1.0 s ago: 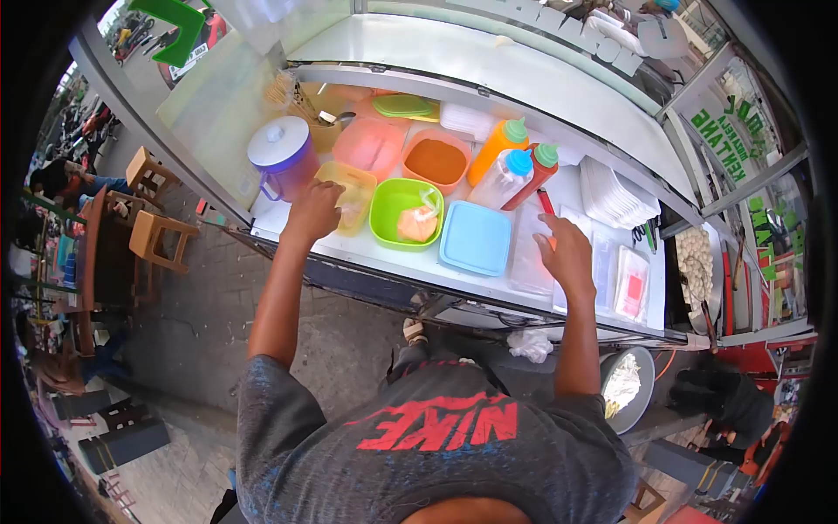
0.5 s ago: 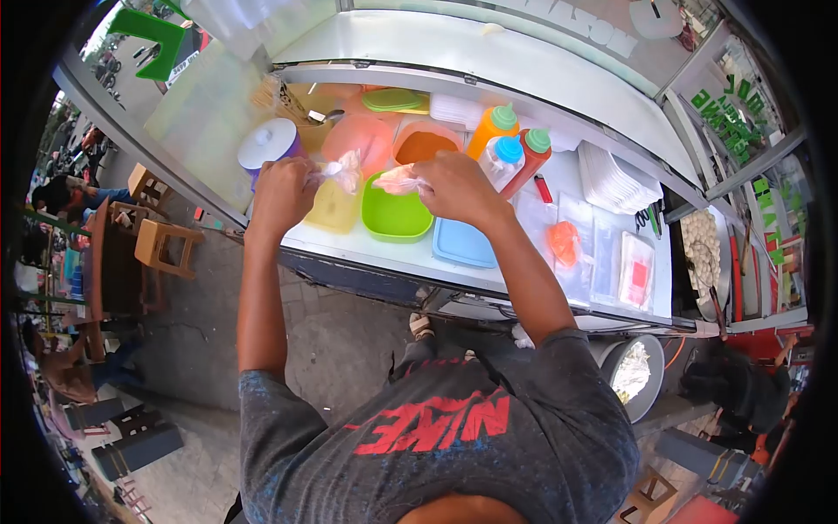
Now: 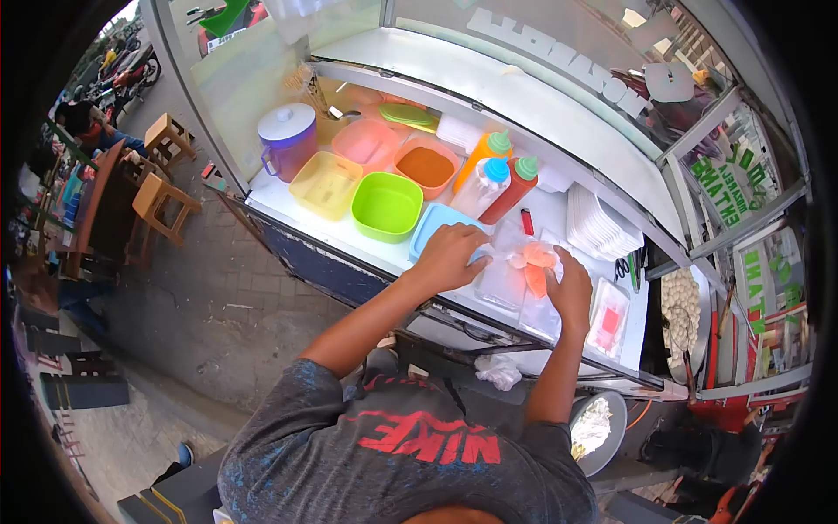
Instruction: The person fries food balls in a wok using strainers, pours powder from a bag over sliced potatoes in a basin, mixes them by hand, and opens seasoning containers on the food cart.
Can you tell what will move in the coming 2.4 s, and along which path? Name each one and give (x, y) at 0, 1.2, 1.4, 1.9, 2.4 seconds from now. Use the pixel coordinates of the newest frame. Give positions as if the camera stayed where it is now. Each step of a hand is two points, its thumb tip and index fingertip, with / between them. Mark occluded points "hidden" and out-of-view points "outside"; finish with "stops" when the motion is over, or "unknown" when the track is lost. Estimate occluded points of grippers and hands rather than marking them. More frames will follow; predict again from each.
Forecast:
left hand: (479, 250)/(481, 237) (273, 218)/(275, 212) (273, 224)/(273, 219) (275, 217)/(275, 211) (286, 153)/(260, 144)
right hand: (546, 266)/(553, 250) (387, 78)/(396, 69) (388, 77)/(397, 70) (391, 80)/(400, 79) (397, 86)/(404, 89)

